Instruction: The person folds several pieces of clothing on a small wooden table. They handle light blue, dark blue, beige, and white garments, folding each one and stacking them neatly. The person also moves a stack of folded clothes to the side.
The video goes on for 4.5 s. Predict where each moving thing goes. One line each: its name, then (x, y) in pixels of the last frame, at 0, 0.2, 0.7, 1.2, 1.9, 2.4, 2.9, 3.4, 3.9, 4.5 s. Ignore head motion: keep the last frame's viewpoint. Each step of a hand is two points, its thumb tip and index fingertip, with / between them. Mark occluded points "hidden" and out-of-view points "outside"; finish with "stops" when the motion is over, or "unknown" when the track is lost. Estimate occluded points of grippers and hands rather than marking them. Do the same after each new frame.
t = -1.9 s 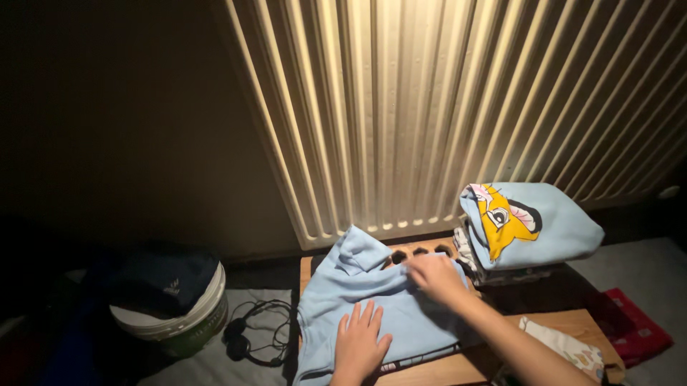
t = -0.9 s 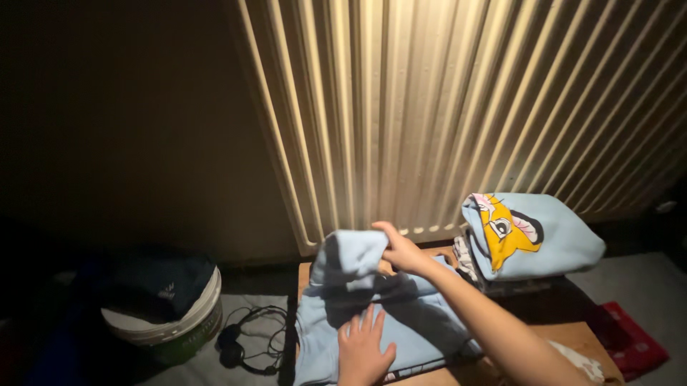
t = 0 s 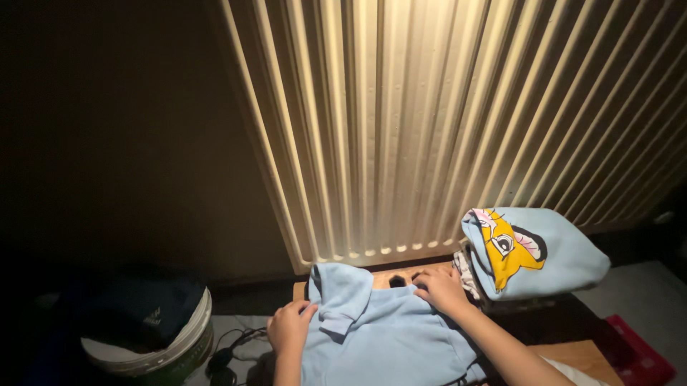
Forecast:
light blue "Wild Side" sweatshirt: (381, 335) (379, 330) (377, 331) (384, 353) (388, 355) (388, 363) (386, 360) (388, 362) (382, 362) (382, 359)
left hand: (315, 306)/(306, 306) (306, 299)/(300, 306) (305, 302)/(298, 290) (301, 375)/(308, 352) (332, 381)/(338, 342) outside/(344, 367) outside/(338, 375) (302, 359)/(282, 353) (304, 344)/(296, 342) (291, 341)/(293, 333)
right hand: (416, 293)/(415, 284) (418, 279)/(421, 276) (416, 272)/(415, 262) (459, 349)/(438, 328) (383, 355)/(386, 352) (422, 355)/(418, 344) (468, 343)/(433, 320) (443, 332)/(430, 314) (428, 338)/(419, 311) (428, 336)/(422, 313)

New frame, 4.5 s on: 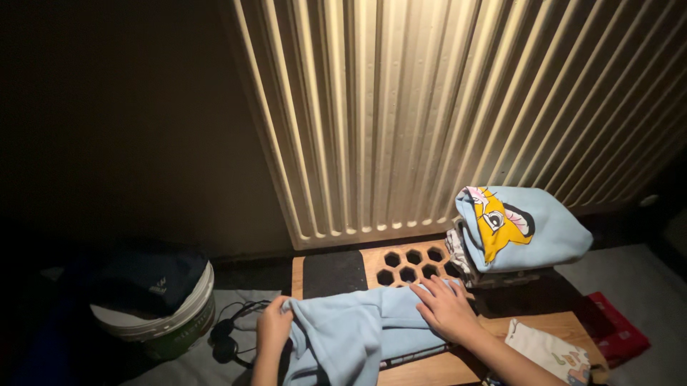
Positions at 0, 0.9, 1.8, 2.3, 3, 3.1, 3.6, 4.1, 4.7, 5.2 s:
light blue "Wild Side" sweatshirt: (376, 327) (375, 329) (382, 323) (381, 322) (381, 319) (382, 318) (382, 327) (443, 352) stops
dark navy pants: hidden hidden hidden hidden hidden hidden hidden outside (365, 312) (362, 323)
left hand: (291, 311)/(292, 304) (294, 305)/(292, 301) (325, 323)/(328, 316) (333, 349)/(333, 319) (343, 314)/(331, 301) (353, 303)/(353, 288) (401, 330)/(390, 299) outside (347, 320)/(315, 294) (343, 349)/(337, 327)
right hand: (419, 306)/(414, 285) (418, 307)/(413, 285) outside (430, 304)/(434, 280) (439, 317)/(428, 298) (435, 306)/(427, 281) (414, 315)/(407, 289) outside (480, 321)/(466, 294) (398, 330)/(396, 294)

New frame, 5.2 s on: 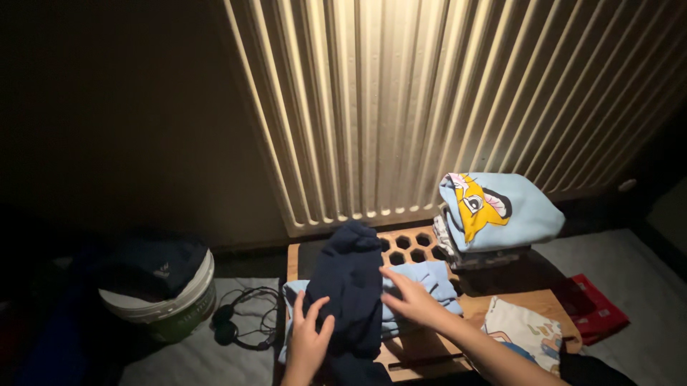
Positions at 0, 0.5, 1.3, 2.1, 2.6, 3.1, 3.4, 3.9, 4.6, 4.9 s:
light blue "Wild Side" sweatshirt: (413, 284) (413, 284) (413, 284) (413, 284) (413, 284) (413, 284) (413, 284) (413, 284) (355, 277) (356, 278)
dark navy pants: (349, 295) (346, 303) (347, 305) (345, 300) (344, 285) (344, 281) (342, 281) (355, 274) (377, 345) (368, 346)
left hand: (331, 318)/(325, 299) (309, 334)/(308, 313) (315, 377)/(311, 374) (335, 371)/(331, 367) (337, 333)/(319, 320) (325, 344)/(320, 314) (313, 328)/(314, 305) (311, 312)/(306, 267) (338, 323)/(336, 292) (336, 333)/(344, 332)
right hand: (382, 300)/(380, 269) (379, 345)/(360, 343) (387, 325)/(373, 326) (377, 365)/(351, 355) (361, 293)/(370, 262) (356, 282)/(366, 244) (346, 304)/(340, 279) (405, 278)/(366, 257) (405, 351)/(382, 343) (380, 348)/(362, 330)

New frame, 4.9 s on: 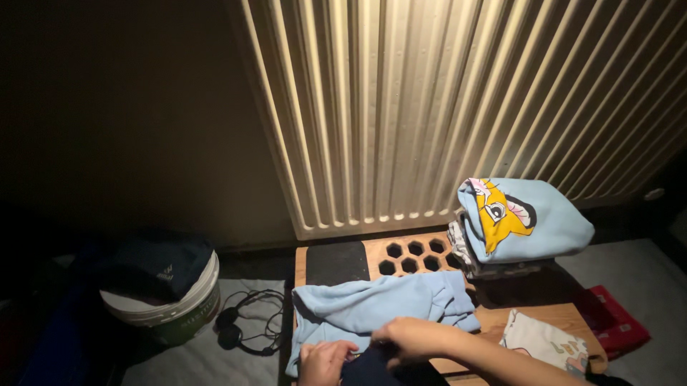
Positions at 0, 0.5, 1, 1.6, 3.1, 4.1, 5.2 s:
light blue "Wild Side" sweatshirt: (381, 308) (381, 308) (381, 308) (381, 308) (374, 323) (436, 326) (411, 299)
dark navy pants: (381, 368) (401, 365) (408, 359) (421, 300) (426, 295) (447, 298) (364, 296)
left hand: (347, 352)/(355, 350) outside/(358, 366) (390, 376)/(377, 345) (408, 308)/(389, 306) (432, 314)/(408, 280) (423, 286)/(418, 277) (383, 332)/(358, 300)
right hand: (395, 372)/(375, 351) (421, 362)/(420, 341) (442, 380)/(427, 354) (438, 286)/(436, 267) (458, 295)/(460, 293) (471, 289)/(481, 268) (395, 317)/(385, 291)

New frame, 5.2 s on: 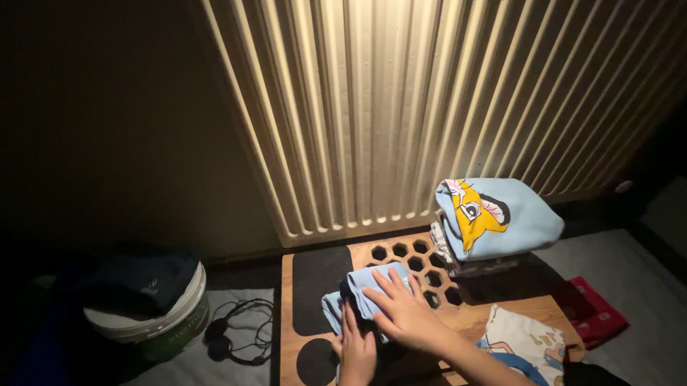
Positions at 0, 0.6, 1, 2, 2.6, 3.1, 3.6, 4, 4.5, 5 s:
light blue "Wild Side" sweatshirt: (374, 295) (376, 299) (378, 301) (373, 291) (384, 272) (386, 273) (381, 272) (383, 274) (386, 272) (392, 277)
dark navy pants: (349, 297) (342, 321) hidden hidden hidden hidden hidden hidden hidden hidden
left hand: (370, 332)/(345, 301) (343, 369)/(342, 339) (347, 379)/(343, 352) (372, 336)/(354, 309) (388, 314)/(383, 293) (365, 245)/(358, 246) (350, 248)/(343, 256) (356, 303)/(356, 310) (363, 281)/(354, 271) (375, 277)/(369, 266)
right hand: (378, 316)/(369, 291) (362, 328)/(350, 304) (349, 352)/(350, 316) (404, 254)/(393, 250) (397, 297)/(388, 273) (387, 297)/(380, 275) (384, 290)/(377, 269) (384, 291)/(380, 270) (386, 291)/(381, 270) (417, 277)/(427, 256)

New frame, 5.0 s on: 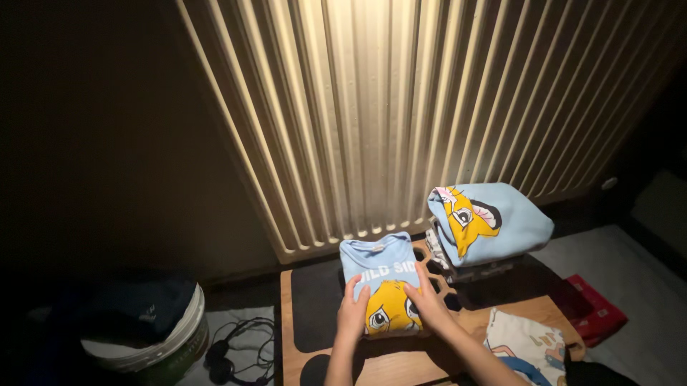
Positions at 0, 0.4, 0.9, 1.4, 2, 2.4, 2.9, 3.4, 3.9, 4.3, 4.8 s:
light blue "Wild Side" sweatshirt: (382, 287) (372, 291) (304, 297) stops
beige pants: hidden hidden hidden hidden outside outside outside (380, 366) (405, 337) (412, 240) (410, 329)
left hand: (366, 288)/(359, 278) (355, 294)/(348, 283) (288, 304)/(282, 290) (287, 299)/(281, 288) (285, 313)/(280, 299) outside (345, 356)/(341, 346) (357, 349)/(353, 329) (374, 375)/(367, 368) (354, 266)/(360, 253) (391, 370)/(393, 367)
right hand: (407, 285)/(416, 264) (399, 284)/(395, 267) (326, 291)/(327, 266) (326, 287)/(327, 267) (377, 325)/(372, 299) outside (385, 384)/(369, 366) (410, 329)/(394, 299) (423, 298)/(411, 291) (452, 256)/(437, 236) (471, 346)/(461, 344)

